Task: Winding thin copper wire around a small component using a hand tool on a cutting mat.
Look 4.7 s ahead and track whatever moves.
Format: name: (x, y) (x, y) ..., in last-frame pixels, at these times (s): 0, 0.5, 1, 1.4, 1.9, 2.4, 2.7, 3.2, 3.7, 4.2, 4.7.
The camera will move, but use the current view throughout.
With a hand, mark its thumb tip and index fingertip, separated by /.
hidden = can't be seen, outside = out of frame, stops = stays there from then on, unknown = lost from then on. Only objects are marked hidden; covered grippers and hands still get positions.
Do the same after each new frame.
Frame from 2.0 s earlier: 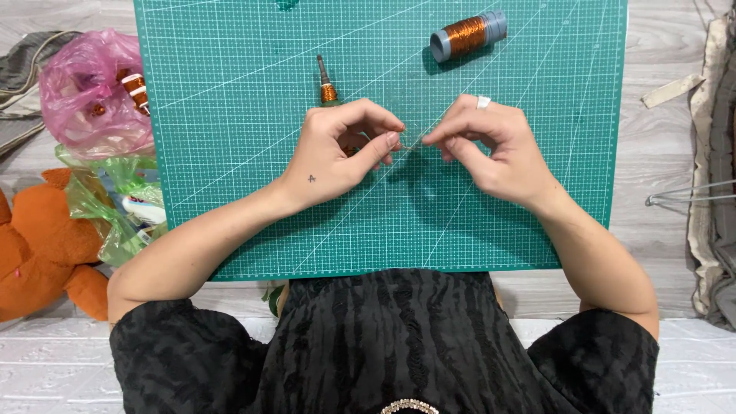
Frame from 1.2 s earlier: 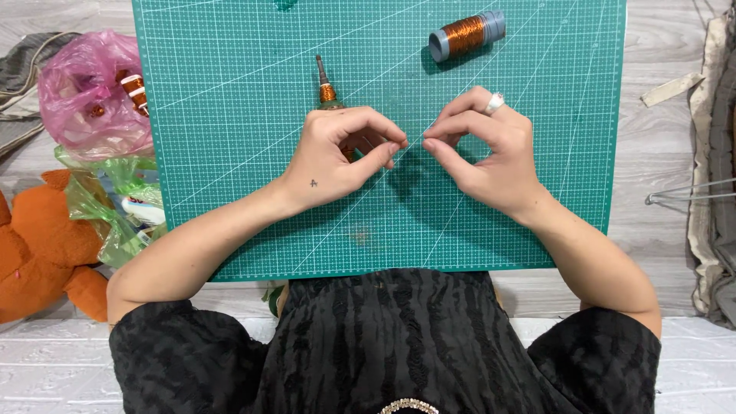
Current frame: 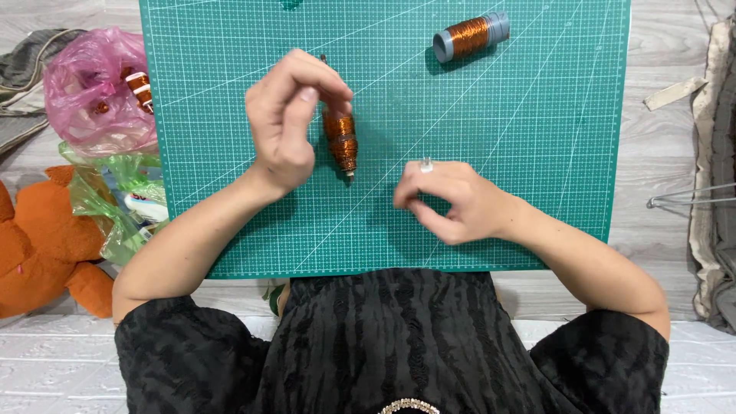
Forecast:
small tangle of thin copper wire: hidden hidden hidden hidden (418, 151) (412, 147) (415, 147) (415, 127) (418, 124) (422, 144) (418, 161)
left hand: (310, 86)/(342, 97) (338, 128)/(368, 138) (343, 200)/(339, 212) (373, 151)/(379, 133) (409, 159)/(414, 143) (405, 144)/(407, 143) (408, 155)/(409, 130) (393, 126)/(401, 122) (398, 128)/(404, 120) (408, 140)/(414, 136) (410, 150)/(417, 140)
right hand: (412, 197)/(400, 210) (387, 243)/(362, 259) (416, 216)/(390, 237) (441, 178)/(431, 192) (422, 151)/(430, 134) (423, 136)/(429, 124) (434, 131)/(444, 120) (443, 125)/(452, 122) (448, 118)/(444, 127) (441, 123)/(442, 130) (435, 131)/(424, 144)

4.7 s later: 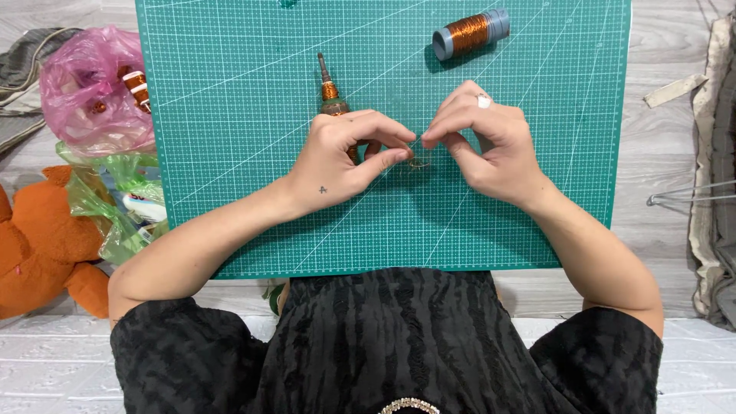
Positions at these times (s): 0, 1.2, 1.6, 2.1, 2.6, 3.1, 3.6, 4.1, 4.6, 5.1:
small tangle of thin copper wire: (417, 161) (406, 149) (403, 145) (416, 144) (410, 142) (412, 144) (413, 142) (415, 150) (410, 155) (407, 152)
left hand: (409, 149)/(416, 140) (394, 146)/(404, 147) (395, 145)/(405, 133) (411, 161)/(417, 142) (410, 152)/(412, 138) (406, 145)/(415, 138) (407, 145)/(417, 139) (407, 147)/(415, 150) (398, 135)/(407, 138) (401, 140)/(407, 143)
right hand: (435, 130)/(423, 143) (430, 127)/(416, 141) (408, 140)/(411, 146) (421, 131)/(429, 136) (409, 160)/(418, 149) (413, 149)/(412, 145) (420, 144)/(418, 146) (420, 150)/(422, 152) (418, 166)/(424, 170) (418, 149)/(415, 158)

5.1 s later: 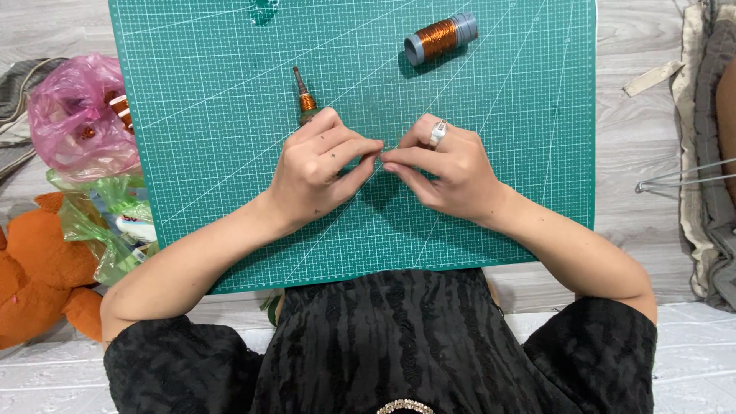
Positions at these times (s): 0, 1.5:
small tangle of thin copper wire: (381, 156) (392, 142)
left hand: (372, 145)/(378, 147) (379, 148)/(383, 126)
right hand: (390, 153)/(388, 162) (455, 127)/(420, 151)

